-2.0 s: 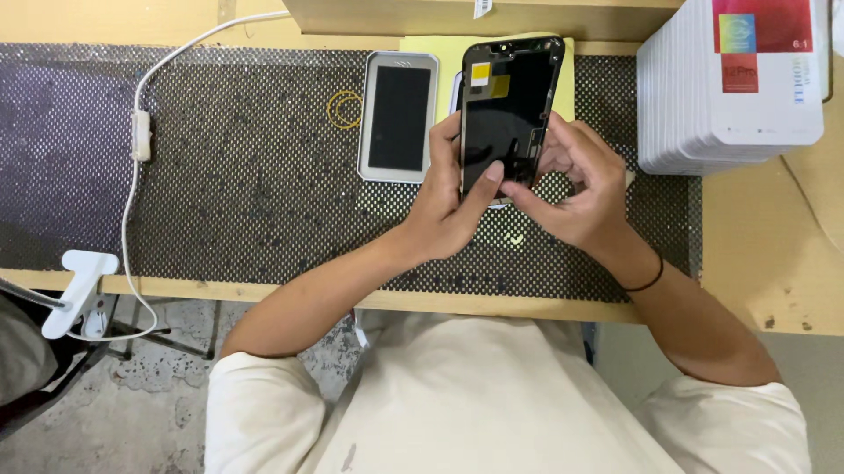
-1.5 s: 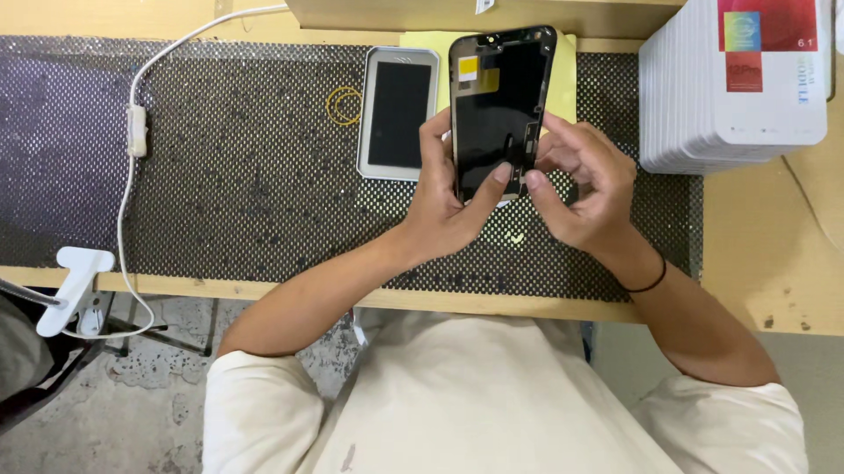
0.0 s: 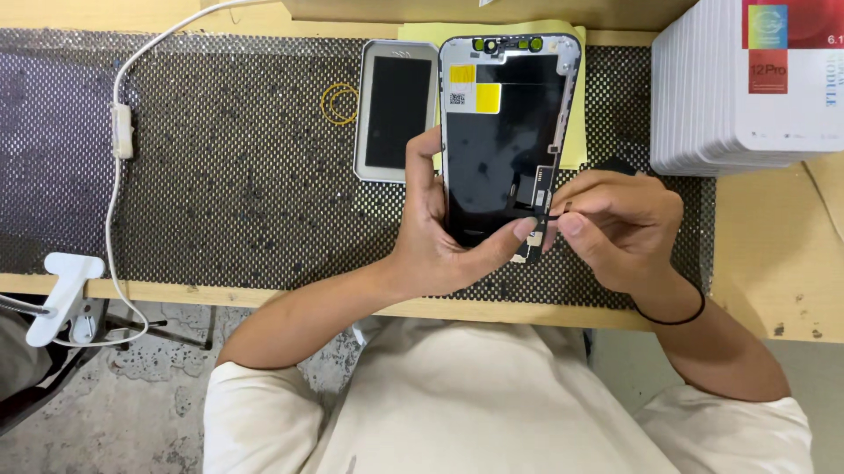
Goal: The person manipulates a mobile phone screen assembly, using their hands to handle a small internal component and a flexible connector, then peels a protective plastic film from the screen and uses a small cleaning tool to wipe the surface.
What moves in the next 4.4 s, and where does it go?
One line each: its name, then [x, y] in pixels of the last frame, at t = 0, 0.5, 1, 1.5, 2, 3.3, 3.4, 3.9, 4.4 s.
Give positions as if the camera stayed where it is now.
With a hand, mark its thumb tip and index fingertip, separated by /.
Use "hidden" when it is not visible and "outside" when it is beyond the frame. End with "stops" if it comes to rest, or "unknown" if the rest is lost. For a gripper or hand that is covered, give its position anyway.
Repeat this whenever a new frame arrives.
black phone screen assembly: [505, 142] [502, 140] [518, 143] [514, 139] [508, 130] [477, 124] [477, 124] [477, 122] [470, 121]
left hand: [528, 225]/[469, 143] [525, 220]/[466, 139] [530, 221]/[482, 137] [531, 216]/[482, 135] [516, 209]/[476, 131] [512, 199]/[443, 124] [512, 199]/[442, 125] [510, 203]/[444, 130] [505, 198]/[436, 128]
right hand: [563, 213]/[557, 223] [570, 212]/[560, 221] [540, 215]/[563, 205] [541, 203]/[564, 203] [531, 195]/[552, 188] [540, 215]/[547, 217] [540, 216]/[547, 217] [541, 225]/[546, 218] [537, 227]/[542, 227]

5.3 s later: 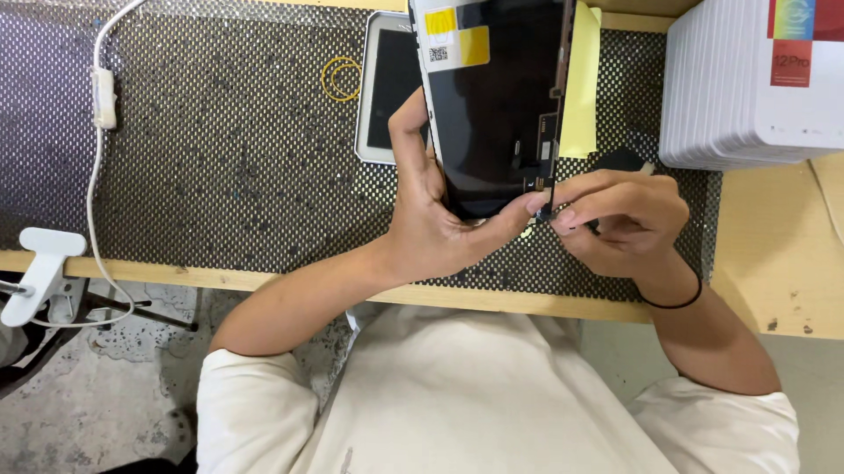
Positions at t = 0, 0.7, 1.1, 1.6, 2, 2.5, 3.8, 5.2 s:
black phone screen assembly: [494, 100] [489, 99] [487, 98] [487, 94] [481, 94] [484, 97] [527, 113] [541, 129]
left hand: [539, 195]/[451, 92] [538, 188]/[446, 95] [534, 191]/[446, 94] [546, 194]/[440, 78] [544, 192]/[434, 84] [542, 195]/[436, 88] [547, 201]/[483, 97] [541, 209]/[504, 107]
right hand: [559, 213]/[562, 222] [571, 231]/[574, 214] [559, 205]/[574, 208] [558, 210]/[572, 203] [560, 211]/[573, 204] [567, 210]/[574, 201] [562, 181]/[571, 192] [555, 195]/[576, 192]

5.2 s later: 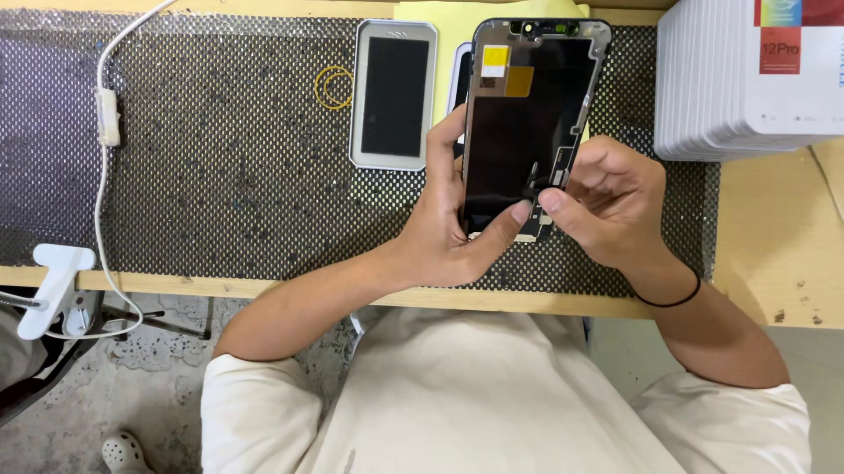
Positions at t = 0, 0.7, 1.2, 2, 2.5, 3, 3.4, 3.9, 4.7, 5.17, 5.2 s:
black phone screen assembly: [525, 128] [522, 127] [511, 119] [531, 160] [545, 193] [547, 187] [543, 182] [532, 166] [514, 155] [508, 150] [507, 150]
left hand: [526, 206]/[484, 108] [520, 189]/[486, 117] [513, 182]/[474, 117] [518, 234]/[482, 152] [516, 258]/[480, 185] [515, 255]/[478, 182] [512, 250]/[475, 174] [514, 239]/[471, 161] [516, 226]/[465, 150] [526, 229]/[460, 148] [526, 228]/[460, 148]
right hand: [544, 192]/[565, 188] [546, 192]/[562, 188] [544, 183]/[548, 167] [577, 236]/[583, 238] [578, 272]/[592, 268] [575, 269]/[591, 270] [573, 259]/[581, 261] [563, 239]/[577, 240] [561, 225]/[573, 243] [587, 224]/[565, 233] [582, 223]/[564, 232]

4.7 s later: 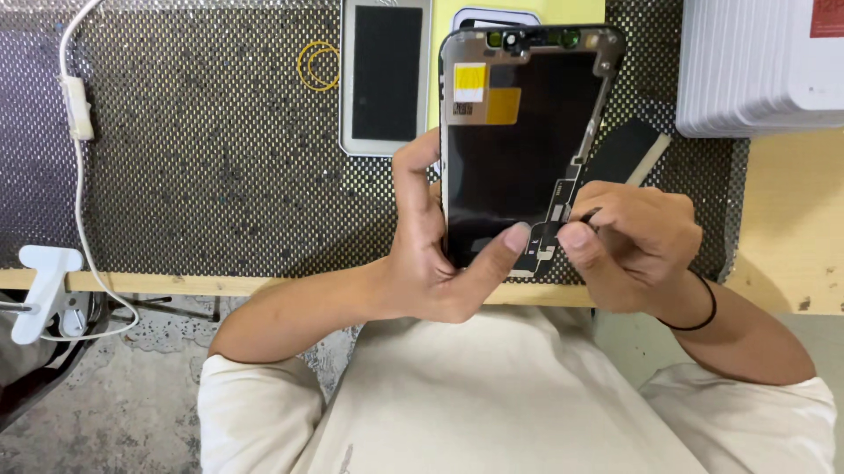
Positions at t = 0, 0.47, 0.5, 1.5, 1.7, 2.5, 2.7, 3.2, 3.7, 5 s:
black phone screen assembly: [518, 147] [512, 143] [511, 142] [526, 163] [528, 163] [516, 151] [521, 160] [516, 139] [508, 134] [482, 121]
left hand: [520, 232]/[461, 148] [533, 234]/[455, 145] [533, 233]/[455, 145] [541, 262]/[481, 175] [541, 259]/[478, 175] [521, 239]/[472, 163] [520, 251]/[479, 180] [519, 210]/[478, 144] [507, 212]/[466, 142] [512, 201]/[443, 132]
right hand: [572, 225]/[585, 242] [602, 227]/[576, 231] [596, 224]/[575, 230] [591, 267]/[547, 261] [579, 248]/[552, 251] [553, 221]/[591, 203] [550, 218]/[598, 187] [542, 202]/[581, 162] [555, 217]/[575, 154] [534, 204]/[549, 221]

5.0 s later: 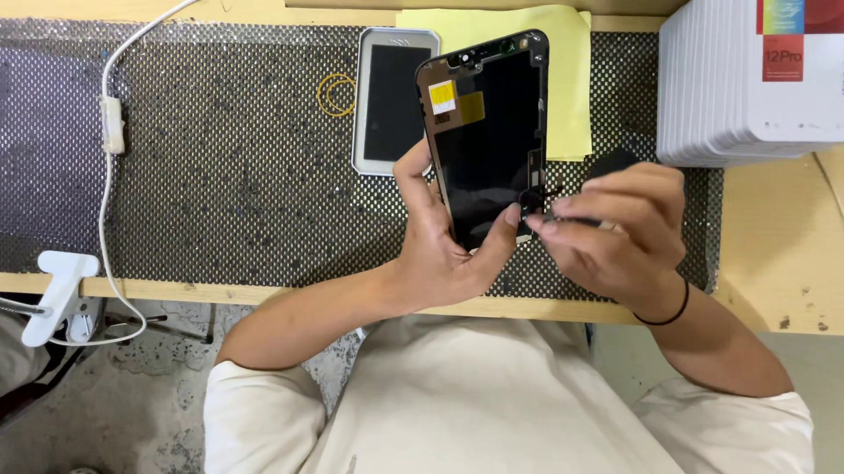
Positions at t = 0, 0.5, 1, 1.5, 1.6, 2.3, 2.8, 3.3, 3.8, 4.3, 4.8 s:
black phone screen assembly: [488, 140] [493, 150] [497, 148] [503, 147] [500, 147] [501, 140] [486, 137] [489, 139] [520, 152] [571, 181] [595, 149]
left hand: [513, 209]/[455, 147] [499, 231]/[456, 160] [518, 219]/[456, 159] [510, 216]/[463, 156] [509, 215]/[463, 155] [510, 213]/[467, 145] [531, 207]/[462, 140] [530, 209]/[458, 132] [520, 225]/[485, 143] [536, 245]/[542, 143] [501, 177]/[553, 173]
right hand: [533, 213]/[546, 228] [535, 241]/[535, 258] [569, 225]/[599, 186] [559, 200]/[576, 166] [557, 201]/[576, 166] [540, 206]/[562, 166] [553, 204]/[548, 169] [566, 185]/[546, 160] [539, 209]/[548, 195] [614, 188]/[627, 112] [680, 94]/[682, 73]

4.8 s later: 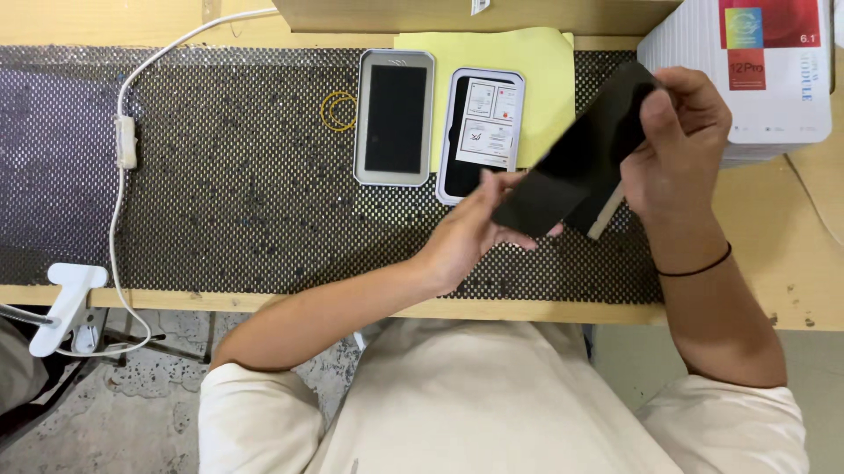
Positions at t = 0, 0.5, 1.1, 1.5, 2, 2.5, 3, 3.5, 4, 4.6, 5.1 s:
black phone screen assembly: [580, 155] [569, 166] [505, 85] [518, 92] [524, 113] [515, 107] [521, 111] [520, 108] [517, 104] [510, 98] [499, 96]
clear protective plastic film: [580, 155] [574, 167] [590, 166] [597, 171] [587, 183] [584, 182] [584, 185] [583, 186] [580, 185] [581, 184] hidden
left hand: [494, 182]/[543, 179] [545, 238]/[526, 216] [509, 190]/[449, 116] [518, 207]/[460, 126] [518, 215]/[469, 138] [515, 209]/[462, 134] [516, 210]/[466, 135] [518, 212]/[463, 134] [522, 215]/[463, 132] [511, 213]/[452, 131] [489, 196]/[446, 125]
right hand: [654, 103]/[655, 86] [629, 96]/[630, 95] [684, 148]/[681, 140] [684, 137]/[687, 127] [661, 138]/[660, 131] [651, 139]/[648, 135] [648, 140]/[646, 136] [647, 141]/[644, 136] [646, 140]/[644, 137] [654, 147]/[653, 141] [433, 322]/[415, 325]

